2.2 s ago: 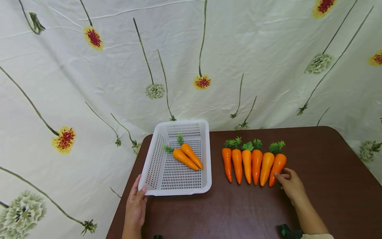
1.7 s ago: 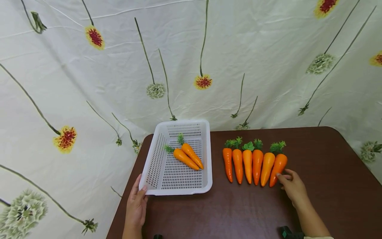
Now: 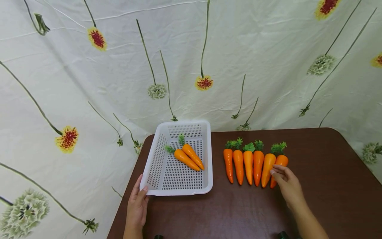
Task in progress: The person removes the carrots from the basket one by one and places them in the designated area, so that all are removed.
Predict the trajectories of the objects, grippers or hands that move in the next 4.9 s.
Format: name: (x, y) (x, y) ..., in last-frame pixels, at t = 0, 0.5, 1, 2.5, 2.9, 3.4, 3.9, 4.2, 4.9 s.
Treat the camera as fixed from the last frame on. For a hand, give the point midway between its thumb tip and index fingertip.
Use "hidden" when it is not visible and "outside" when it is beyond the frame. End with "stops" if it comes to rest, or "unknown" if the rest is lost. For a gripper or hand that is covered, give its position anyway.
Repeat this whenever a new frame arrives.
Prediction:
right hand: (264, 167) (252, 167) (239, 168) (206, 165) (198, 165) (187, 163) (182, 159) (179, 157) (174, 154)

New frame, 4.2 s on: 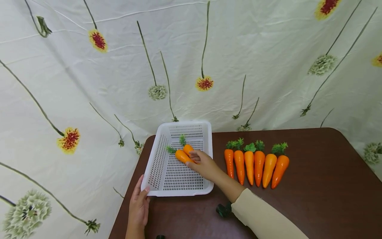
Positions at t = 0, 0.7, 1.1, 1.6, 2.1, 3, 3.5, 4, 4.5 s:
right hand: (180, 157) (175, 155) (173, 155) (174, 156) (174, 159) (174, 165) (174, 165) (172, 167) (173, 172)

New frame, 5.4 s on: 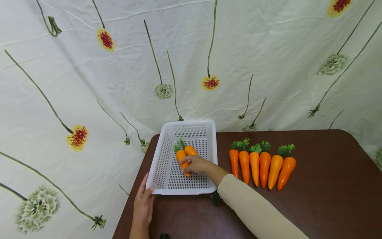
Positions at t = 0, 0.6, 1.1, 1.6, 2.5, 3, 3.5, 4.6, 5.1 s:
orange toy carrot with green top: (183, 162) (181, 159) (180, 155) (182, 149) (188, 149) (198, 149) (210, 153) (257, 159) (279, 164)
right hand: (174, 168) (173, 162) (174, 157) (177, 151) (184, 151) (194, 153) (205, 158) (251, 162) (273, 168)

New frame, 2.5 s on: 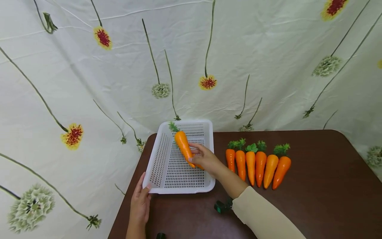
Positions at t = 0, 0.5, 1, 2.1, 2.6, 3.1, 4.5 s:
orange toy carrot with green top: (185, 148) (195, 148) (207, 153) (253, 158) (275, 163) (296, 171) (292, 175)
right hand: (180, 150) (190, 152) (202, 157) (247, 161) (268, 167) (289, 174) (287, 177)

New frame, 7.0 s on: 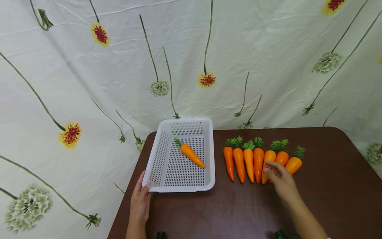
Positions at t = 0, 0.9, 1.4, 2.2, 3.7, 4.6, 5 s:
right hand: (256, 163) (235, 146) (223, 135) (205, 124) (180, 130) (177, 139) (177, 142)

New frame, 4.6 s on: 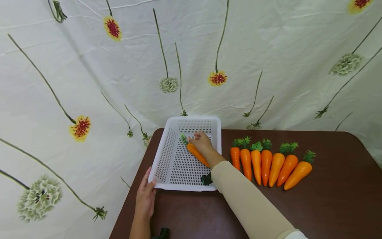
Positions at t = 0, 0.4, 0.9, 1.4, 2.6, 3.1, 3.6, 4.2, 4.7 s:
orange toy carrot with green top: (197, 154) (197, 154) (197, 154) (197, 154) (193, 158) (190, 155) (187, 152) (185, 145) (190, 140)
right hand: (183, 137) (184, 140) (186, 144) (186, 148) (182, 153) (179, 150) (176, 147) (176, 137) (182, 133)

